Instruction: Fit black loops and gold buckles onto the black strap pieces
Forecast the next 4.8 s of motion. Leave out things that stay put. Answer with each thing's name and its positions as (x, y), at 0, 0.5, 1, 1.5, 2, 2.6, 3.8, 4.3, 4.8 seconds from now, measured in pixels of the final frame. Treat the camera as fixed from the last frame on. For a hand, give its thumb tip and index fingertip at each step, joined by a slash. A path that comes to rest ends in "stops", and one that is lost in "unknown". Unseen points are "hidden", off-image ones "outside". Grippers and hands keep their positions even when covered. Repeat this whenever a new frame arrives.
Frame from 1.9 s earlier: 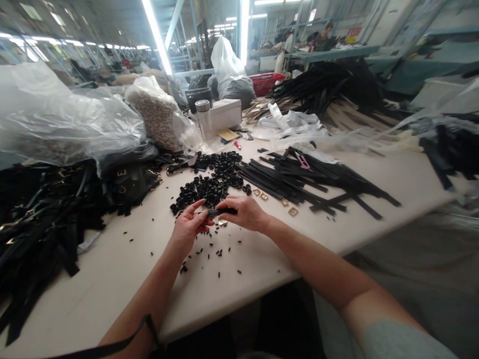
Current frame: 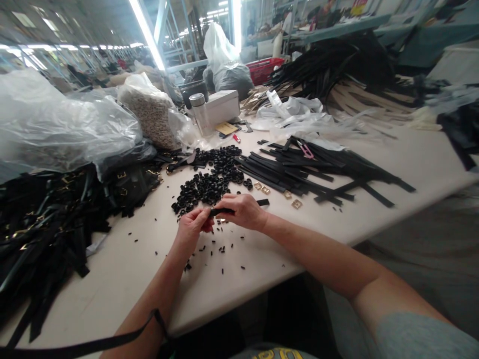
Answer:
black strap piece: (236, 207) (251, 193) (251, 193) (246, 201) (240, 205) (238, 205) (238, 210) (246, 201) (250, 196)
small black loop: hidden hidden (212, 195) (205, 209) (211, 206) (213, 209) (219, 208) hidden hidden
left hand: (211, 210)/(211, 218) (188, 199)/(188, 201) (217, 196)/(219, 199) (203, 209)/(200, 209) (210, 208)/(207, 208) (212, 209)/(211, 206) (222, 214)/(216, 213) (198, 204)/(195, 203) (212, 215)/(213, 212)
right hand: (216, 216)/(216, 212) (231, 192)/(233, 194) (231, 193)/(233, 193) (222, 202)/(225, 202) (219, 207)/(222, 208) (219, 209)/(221, 210) (215, 214)/(213, 207) (223, 202)/(231, 205) (228, 189)/(232, 193)

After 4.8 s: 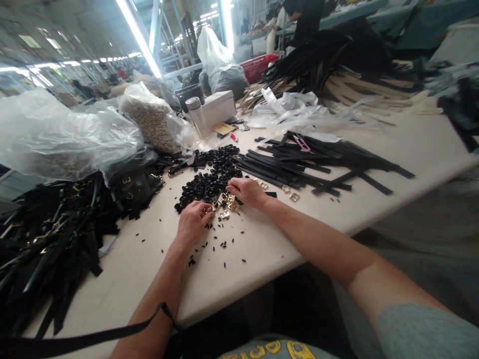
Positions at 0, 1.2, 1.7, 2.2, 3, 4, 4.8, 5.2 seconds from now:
black strap piece: (249, 192) (248, 193) (249, 194) (244, 199) (245, 197) (238, 203) (226, 205) (223, 204)
gold buckle: (211, 208) (213, 206) (225, 210) (209, 197) (209, 195) (215, 204) stops
left hand: (213, 213)/(214, 210) (215, 205)/(212, 204) (222, 211)/(225, 208) (207, 198)/(206, 193) (209, 201)/(207, 195) (211, 201)/(212, 196) (215, 202)/(213, 199) (217, 203)/(212, 204)
right hand: (226, 187)/(231, 191) (225, 188)/(229, 192) (225, 190)/(229, 193) (222, 201)/(221, 202) (224, 195)/(222, 195) (219, 206)/(219, 208) (219, 210)/(223, 213) (216, 209)/(223, 215)

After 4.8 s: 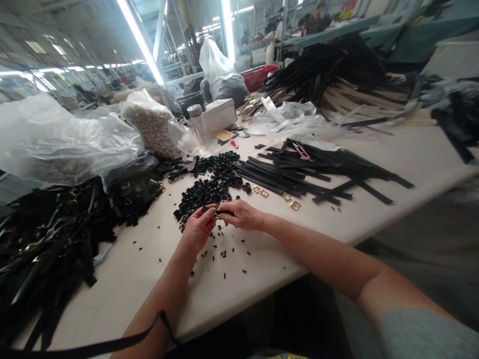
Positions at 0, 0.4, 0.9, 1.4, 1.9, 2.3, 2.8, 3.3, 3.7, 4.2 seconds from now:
black strap piece: (227, 212) (223, 211) (226, 212) (223, 210) (222, 209) (223, 210) (225, 211) (227, 212) (217, 199) (212, 192)
left hand: (215, 210)/(213, 206) (217, 210)/(212, 211) (216, 212)/(216, 210) (218, 212)/(214, 209) (217, 211)/(214, 209) (217, 211)/(213, 210) (218, 213)/(215, 207) (219, 218)/(218, 215) (216, 212)/(213, 212) (221, 212)/(220, 212)
right hand: (219, 217)/(223, 221) (217, 217)/(223, 223) (219, 215)/(228, 221) (222, 214)/(222, 218) (223, 214)/(224, 217) (220, 215)/(229, 221) (222, 216)/(231, 222) (224, 216)/(227, 217) (223, 204)/(226, 202) (217, 211)/(211, 210)

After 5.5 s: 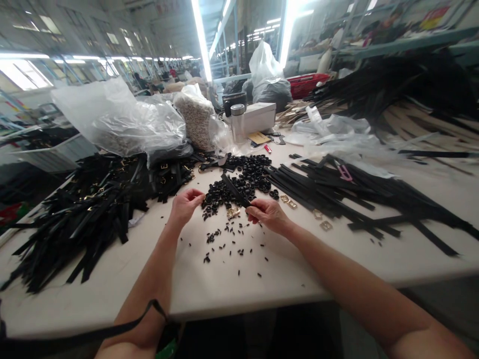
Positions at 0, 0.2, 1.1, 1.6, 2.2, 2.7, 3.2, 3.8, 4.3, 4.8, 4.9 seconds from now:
black strap piece: (239, 197) (237, 193) (235, 195) (236, 199) (238, 195) (228, 206) (225, 203) (228, 202) (229, 205) (232, 202) (234, 202)
gold buckle: (252, 210) (251, 210) (246, 208) (250, 206) (250, 209) (248, 215) (247, 212) (246, 210) (246, 208) (245, 203) (246, 201)
small black loop: hidden (207, 206) (239, 208) (243, 211) (243, 209) (240, 215) (239, 211) (240, 208) hidden hidden hidden
left hand: (207, 196)/(205, 197) (208, 204)/(209, 206) (241, 207)/(236, 204) (243, 216)/(241, 211) (244, 214)/(242, 211) (238, 211)/(242, 211) (244, 213)/(244, 210) (246, 210)/(245, 209) (241, 210)/(240, 208) (240, 206)/(244, 205) (240, 206)/(243, 204)
right hand: (246, 209)/(251, 216) (246, 208)/(250, 214) (243, 212)/(247, 218) (244, 216)/(245, 222) (245, 210)/(247, 216) (243, 218)/(244, 223) (244, 217)/(245, 222) (247, 213)/(238, 207) (244, 215)/(247, 224) (244, 212)/(251, 219) (244, 210)/(250, 218)

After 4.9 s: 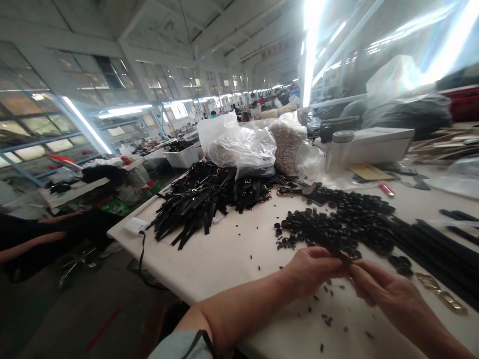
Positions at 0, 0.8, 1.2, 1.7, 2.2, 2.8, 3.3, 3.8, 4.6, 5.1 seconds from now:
black strap piece: (329, 249) (317, 252) (293, 234) (197, 193) hidden hidden hidden hidden hidden hidden
black strap piece: hidden hidden hidden hidden outside (464, 270) (328, 257) (337, 269) (360, 269) (344, 274)
gold buckle: (348, 256) (346, 261) (318, 252) (193, 194) hidden hidden hidden hidden hidden hidden
left hand: (345, 261)/(344, 258) (350, 271)/(342, 267) (316, 241)/(312, 241) (192, 193)/(198, 192) (292, 232)/(294, 227) (320, 257)/(312, 245) (310, 246)/(307, 238) (312, 249)/(312, 241) (342, 286)/(335, 278) (331, 279)/(329, 273)
right hand: (346, 268)/(351, 283) (343, 275)/(348, 289) (358, 269)/(351, 260) (416, 249)/(410, 247) (465, 263)/(461, 265) (445, 252)/(436, 256) (352, 267)/(353, 271) (337, 275)/(337, 268) (362, 254)/(362, 258) (373, 260)/(374, 237)

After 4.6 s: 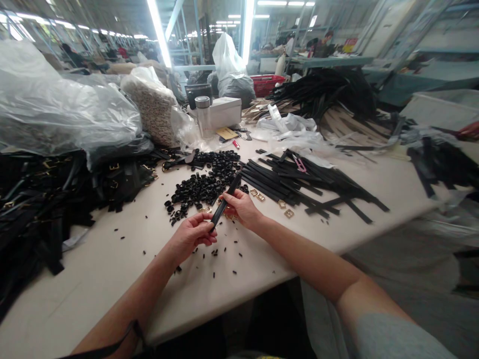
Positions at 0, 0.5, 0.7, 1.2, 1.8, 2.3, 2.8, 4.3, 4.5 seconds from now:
black strap piece: (224, 204) (216, 214) (218, 213) (224, 216) (228, 204) (229, 213) (243, 201) (242, 204) (238, 206)
left hand: (215, 224)/(214, 219) (209, 223)/(209, 219) (206, 222)/(208, 217) (209, 222)/(210, 218) (200, 221)/(200, 230) (206, 212)/(208, 218) (181, 200)/(185, 206) (213, 205)/(212, 204) (208, 205)/(209, 204)
right hand: (222, 194)/(225, 196) (226, 195)/(224, 179) (212, 222)/(208, 215) (214, 220)/(216, 220) (219, 207)/(222, 207) (213, 216)/(211, 212) (226, 198)/(229, 200) (224, 202)/(225, 202) (220, 206)/(222, 206)

